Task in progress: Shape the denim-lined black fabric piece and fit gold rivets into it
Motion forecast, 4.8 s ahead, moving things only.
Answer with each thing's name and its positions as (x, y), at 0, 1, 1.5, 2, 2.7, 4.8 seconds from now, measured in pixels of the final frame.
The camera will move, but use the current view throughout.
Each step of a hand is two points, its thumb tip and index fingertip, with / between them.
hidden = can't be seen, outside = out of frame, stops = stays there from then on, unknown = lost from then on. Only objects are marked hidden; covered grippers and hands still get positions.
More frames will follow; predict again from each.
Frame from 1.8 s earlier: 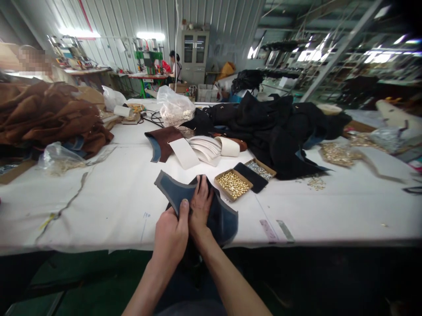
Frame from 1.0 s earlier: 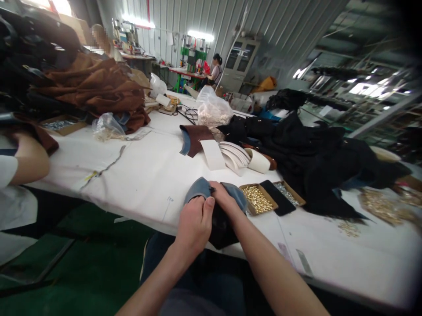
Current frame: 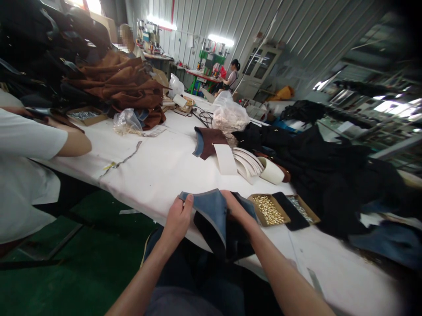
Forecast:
denim-lined black fabric piece: (221, 222) (301, 266) (316, 282) (331, 297) (326, 300) (328, 311)
left hand: (191, 194)/(193, 203) (268, 256)/(284, 243) (292, 271)/(299, 268) (306, 288)/(317, 286) (313, 296)/(324, 301) (312, 306)/(330, 303)
right hand: (216, 203)/(213, 204) (321, 261)/(300, 253) (326, 275)/(305, 260) (338, 295)/(325, 279) (341, 310)/(325, 296) unknown

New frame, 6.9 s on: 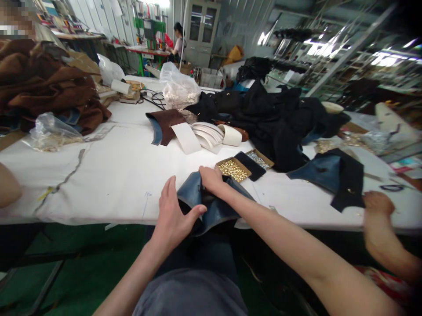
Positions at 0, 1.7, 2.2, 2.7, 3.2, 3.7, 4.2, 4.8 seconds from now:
denim-lined black fabric piece: (211, 204) (203, 202) (201, 201) (202, 204) (208, 208) (212, 213) (219, 216) (221, 222)
left hand: (201, 206)/(177, 178) (179, 192)/(175, 192) (183, 186)/(176, 185) unknown
right hand: (203, 175)/(201, 174) (198, 186)/(198, 177) (198, 185)/(198, 178) (205, 183)/(202, 176) (211, 181)/(207, 175) (222, 187)/(213, 179) (229, 195)/(221, 181) (237, 201)/(227, 184)

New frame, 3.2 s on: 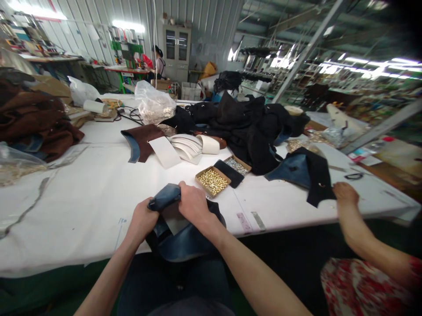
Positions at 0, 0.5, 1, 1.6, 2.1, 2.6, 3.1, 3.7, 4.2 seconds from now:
denim-lined black fabric piece: (185, 228) (188, 234) (193, 238) (195, 245) (219, 244) (232, 240) (241, 238) (247, 249) (246, 266)
left hand: (159, 207)/(160, 209) (168, 210)/(169, 210) (167, 223)/(172, 212) (170, 229)/(180, 215) (200, 246)/(202, 209) unknown
right hand: (186, 198)/(181, 191) (196, 203)/(187, 196) (203, 211)/(194, 198) (210, 218)/(199, 201) (236, 220)/(224, 206) (233, 225)/(228, 231) (242, 223)/(234, 229) (260, 228)/(249, 224) (263, 240)/(251, 238)

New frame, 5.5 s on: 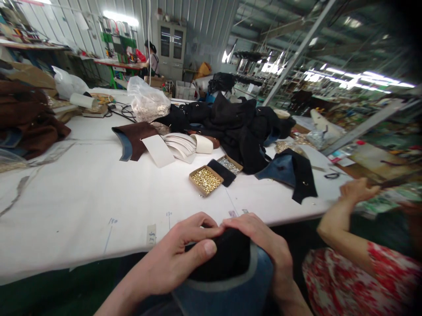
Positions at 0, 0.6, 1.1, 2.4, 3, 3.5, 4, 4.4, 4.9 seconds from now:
denim-lined black fabric piece: (226, 272) (179, 246) (178, 230) (187, 229) (199, 231) (200, 235) (195, 227) (192, 228) (194, 242)
left hand: (222, 242)/(232, 249) (147, 206)/(153, 225) (127, 208)/(135, 211) (146, 225)/(166, 205) (203, 181)/(199, 177) (210, 179)/(206, 177) (208, 175)/(206, 175) (184, 173)/(183, 172) (159, 194)/(161, 194)
right hand: (238, 235)/(224, 222) (171, 206)/(164, 205) (172, 197)/(169, 196) (180, 201)/(177, 198) (187, 212)/(173, 204) (185, 209)/(177, 205) (180, 209)/(175, 207) (179, 207)/(172, 204) (179, 217)/(175, 218)

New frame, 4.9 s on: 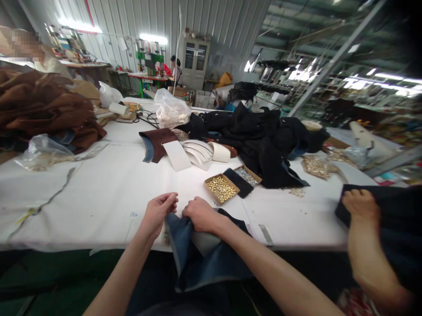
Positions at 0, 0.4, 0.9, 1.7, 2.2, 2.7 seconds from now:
denim-lined black fabric piece: (206, 248) (203, 260) (203, 262) (199, 276) (202, 279) (200, 282)
left hand: (177, 195)/(178, 196) (183, 207)/(184, 212) (189, 216)/(193, 219) (199, 230)/(202, 231) (195, 235)/(199, 238) (200, 238)/(201, 243)
right hand: (193, 221)/(189, 221) (188, 226)/(187, 228) (198, 215)/(195, 220) (216, 250)/(203, 243) (217, 254)/(204, 247) (217, 253)/(205, 248)

